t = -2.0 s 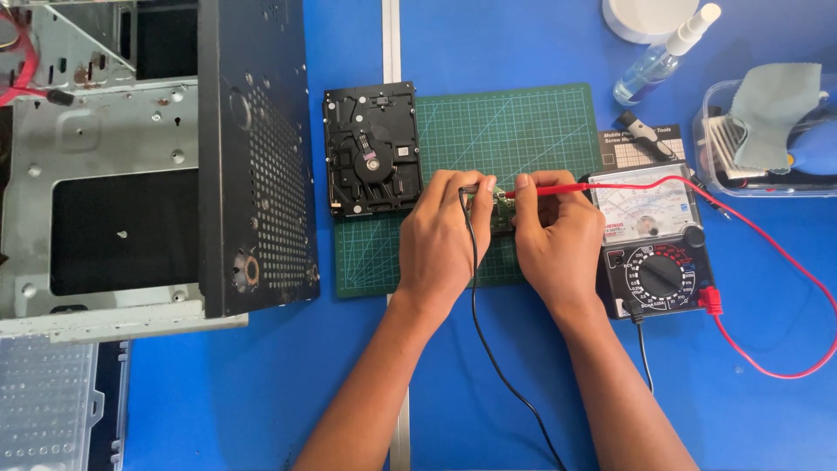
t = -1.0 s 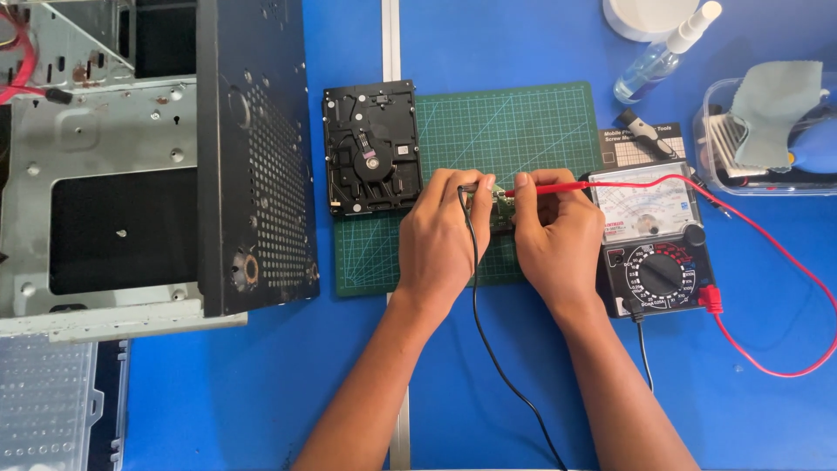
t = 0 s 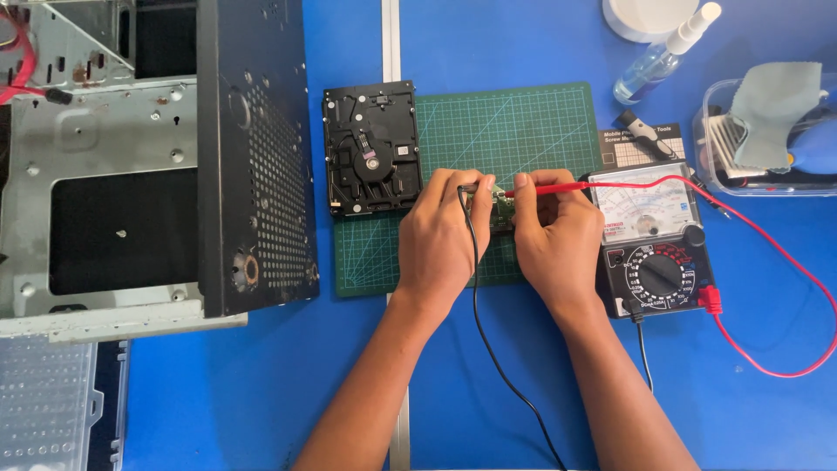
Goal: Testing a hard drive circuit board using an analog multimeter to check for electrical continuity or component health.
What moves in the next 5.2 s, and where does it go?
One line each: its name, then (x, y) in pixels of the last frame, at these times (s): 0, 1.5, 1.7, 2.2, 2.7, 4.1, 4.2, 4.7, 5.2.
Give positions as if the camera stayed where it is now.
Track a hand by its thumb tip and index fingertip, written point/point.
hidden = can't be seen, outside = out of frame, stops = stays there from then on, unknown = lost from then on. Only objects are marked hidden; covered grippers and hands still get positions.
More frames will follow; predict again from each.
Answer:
green hard drive circuit board: (500, 205) (500, 205) (500, 205) (500, 205) (500, 205) (501, 187) (501, 184) (502, 182) (500, 173)
left hand: (490, 179)/(480, 187) (480, 178)/(477, 209) (481, 183)/(476, 213) (473, 181)/(468, 217) (480, 177)/(477, 207) (487, 175)/(482, 191) (487, 175)/(482, 191) (490, 175)/(482, 194) (484, 175)/(485, 186)
right hand: (522, 175)/(520, 189) (539, 172)/(529, 190) (536, 176)/(528, 194) (531, 177)/(523, 195) (537, 176)/(526, 194) (526, 172)/(520, 186) (534, 169)/(528, 181) (526, 173)/(524, 187) (543, 167)/(537, 178)

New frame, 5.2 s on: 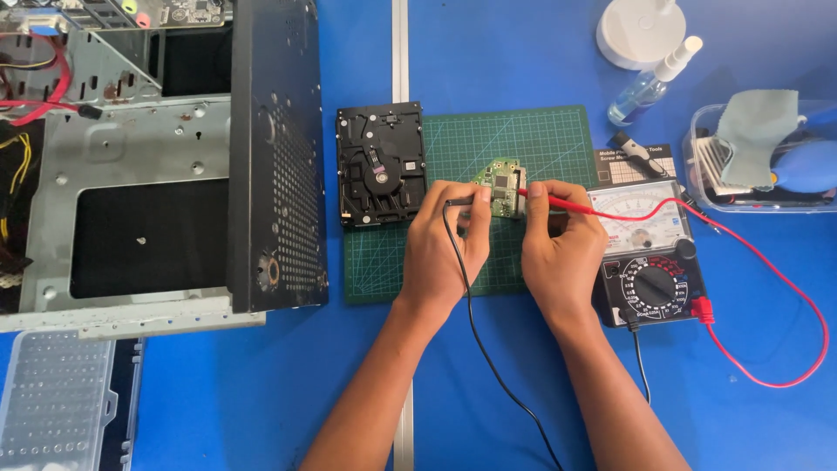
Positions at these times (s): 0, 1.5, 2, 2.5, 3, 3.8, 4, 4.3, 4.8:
black multimeter probe: (462, 201) (468, 200) (468, 200) (474, 203) stops
left hand: (485, 191)/(485, 201) (487, 194)/(481, 213) (485, 195)/(480, 212) (495, 198)/(489, 213) stops
right hand: (539, 184)/(534, 195) (522, 190)/(518, 204) (522, 189)/(518, 204) (544, 188)/(532, 203) stops

